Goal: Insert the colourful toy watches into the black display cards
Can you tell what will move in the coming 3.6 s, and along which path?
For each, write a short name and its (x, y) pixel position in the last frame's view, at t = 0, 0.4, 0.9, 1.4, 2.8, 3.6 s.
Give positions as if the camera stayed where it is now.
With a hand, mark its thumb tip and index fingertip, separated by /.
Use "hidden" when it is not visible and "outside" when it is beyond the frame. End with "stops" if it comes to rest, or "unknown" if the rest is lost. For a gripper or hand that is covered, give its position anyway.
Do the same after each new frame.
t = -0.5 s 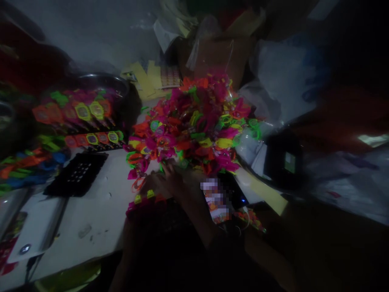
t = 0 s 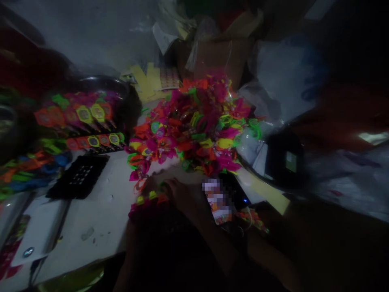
green toy watch: (163, 187) (171, 175) (159, 182) (176, 189) (172, 190) (165, 191)
left hand: (158, 204)/(153, 197) (151, 214)/(147, 206) (153, 218)/(152, 209) (153, 219)/(150, 210) (166, 204)/(166, 191) (161, 205)/(158, 192)
right hand: (167, 187)/(164, 181) (175, 188)/(175, 187) (168, 192)/(170, 188) (170, 200)/(170, 198) (171, 203)/(168, 201) (172, 203)/(163, 201)

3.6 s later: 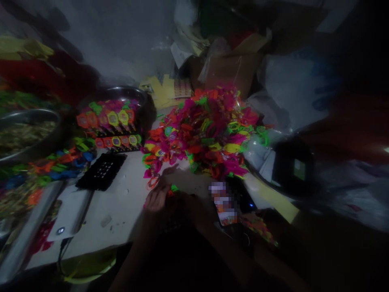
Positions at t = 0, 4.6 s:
left hand: (171, 200)/(170, 188) (216, 227)/(219, 211)
right hand: (180, 200)/(172, 198) (185, 181)/(178, 172)

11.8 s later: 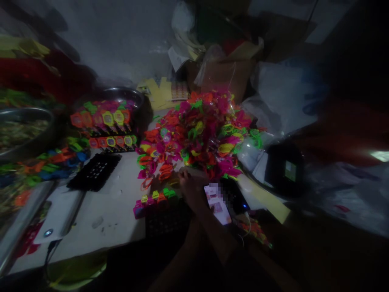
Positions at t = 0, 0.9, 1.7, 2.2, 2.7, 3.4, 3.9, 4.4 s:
yellow toy watch: (175, 183) (186, 187) (180, 188) (176, 189) stops
orange toy watch: (166, 170) (166, 170) (166, 170) (166, 170) (177, 178) (192, 188) (193, 200) (185, 195)
right hand: (186, 181)/(180, 176) (178, 199)/(180, 196) unknown

